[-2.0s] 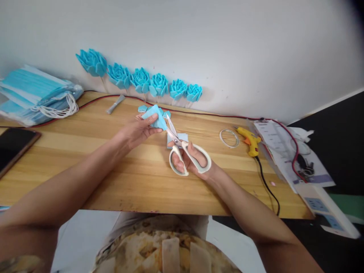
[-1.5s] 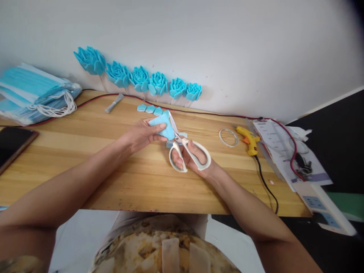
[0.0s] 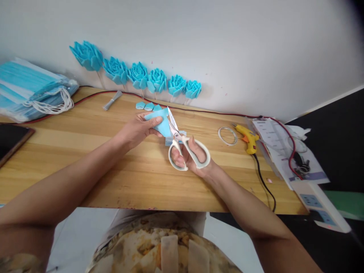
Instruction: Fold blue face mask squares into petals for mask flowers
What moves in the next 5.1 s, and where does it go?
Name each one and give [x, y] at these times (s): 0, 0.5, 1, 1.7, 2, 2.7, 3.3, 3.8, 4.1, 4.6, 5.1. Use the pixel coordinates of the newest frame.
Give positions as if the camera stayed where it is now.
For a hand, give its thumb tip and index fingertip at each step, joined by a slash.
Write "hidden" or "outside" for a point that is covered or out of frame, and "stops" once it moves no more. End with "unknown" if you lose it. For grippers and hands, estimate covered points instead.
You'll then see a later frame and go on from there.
white-handled scissors: [181, 141] [181, 141] [181, 140] [182, 143] [197, 132] [232, 148] stops
blue face mask square: [161, 121] [161, 122] [165, 129] [162, 126] [161, 126] [170, 129] [169, 125] [179, 123] [169, 124] [168, 125] [170, 122]
left hand: [166, 119]/[165, 122] [167, 119]/[164, 123] [172, 128]/[170, 131] [169, 124]/[167, 127] [167, 122]/[163, 125] [171, 132]/[173, 126] [172, 128]/[170, 128] [166, 117]/[163, 127] [166, 116]/[172, 125] [169, 123]/[171, 125] [171, 126]/[171, 128]
right hand: [190, 135]/[176, 145] [191, 136]/[175, 145] [191, 135]/[174, 149] [192, 137]/[177, 146] [214, 129]/[188, 135] unknown

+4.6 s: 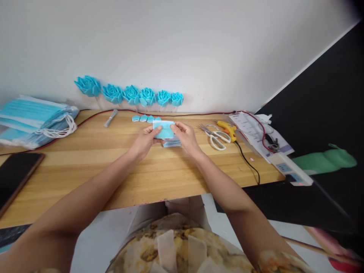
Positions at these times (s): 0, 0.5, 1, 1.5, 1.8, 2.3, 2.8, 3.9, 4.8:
blue face mask square: [164, 129] [165, 126] [169, 130] [159, 124] [168, 128] [169, 127] [167, 128] [170, 132] [185, 115]
left hand: [164, 126]/[166, 129] [166, 128]/[167, 131] [167, 130]/[171, 133] [155, 125]/[161, 123] [165, 128]/[171, 127] [164, 129]/[172, 126] [164, 126]/[169, 128] [169, 130]/[168, 138] [171, 138]/[174, 137]
right hand: [171, 124]/[169, 125] [166, 129]/[166, 132] [172, 126]/[170, 126] [186, 117]/[184, 121] [173, 123]/[172, 126] [175, 122]/[175, 126] [173, 122]/[172, 126] [173, 125]/[171, 128] [187, 111]/[190, 114]

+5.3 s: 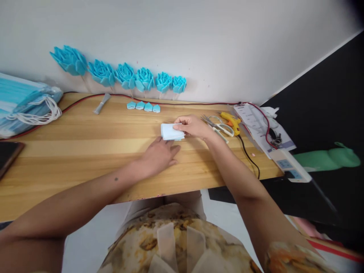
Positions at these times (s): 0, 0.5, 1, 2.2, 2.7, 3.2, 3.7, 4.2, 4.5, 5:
stack of face mask squares: [173, 138] [173, 138] [173, 137] [175, 131] [175, 126] stops
left hand: [176, 159]/[175, 150] [177, 161]/[176, 148] [167, 124]/[163, 117] [168, 133]/[165, 119] [167, 126]/[164, 125] stops
right hand: [173, 127]/[176, 130] [172, 130]/[170, 126] [172, 132]/[172, 130] [170, 132]/[169, 115] [169, 127]/[172, 126] [170, 126]/[170, 123] [170, 126]/[172, 120] [169, 126]/[170, 124] [170, 125]/[172, 127] [170, 125]/[171, 121]

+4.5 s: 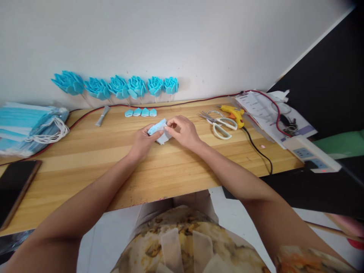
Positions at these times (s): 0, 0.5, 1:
right hand: [165, 127]/[168, 129] [165, 127]/[166, 123] [165, 134]/[161, 127]

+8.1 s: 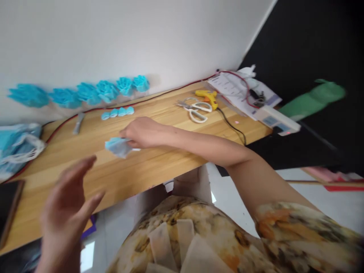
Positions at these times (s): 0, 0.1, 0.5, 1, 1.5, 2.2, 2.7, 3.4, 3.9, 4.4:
stack of face mask squares: [119, 146] [122, 149] [128, 144] [141, 144] stops
blue mask flower: [65, 98] [65, 98] [65, 98] [65, 98] [65, 98] [58, 92] [52, 89] [66, 95] stops
small blue mask flower: [141, 83] [141, 83] [141, 83] [141, 83] [141, 83] [141, 83] [138, 75] stops
right hand: [131, 139]/[129, 141] [130, 142]/[130, 144] [131, 144]/[131, 141] [149, 124]/[145, 118] [152, 98]/[149, 99] [146, 98]/[145, 96] [145, 94]/[141, 88] [143, 111]/[136, 109] [189, 180]/[179, 178] [226, 143]/[224, 139]

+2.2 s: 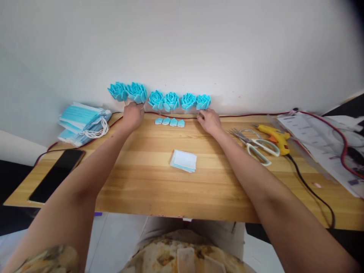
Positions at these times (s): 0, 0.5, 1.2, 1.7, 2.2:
left hand: [143, 109]/[143, 108] [140, 108]/[140, 103] [142, 114]/[143, 107] [161, 243]/[171, 238] [162, 205]/[172, 203]
right hand: [199, 116]/[197, 113] [201, 112]/[198, 106] [201, 131]/[193, 127] [229, 235]/[212, 220] [296, 209]/[290, 200]

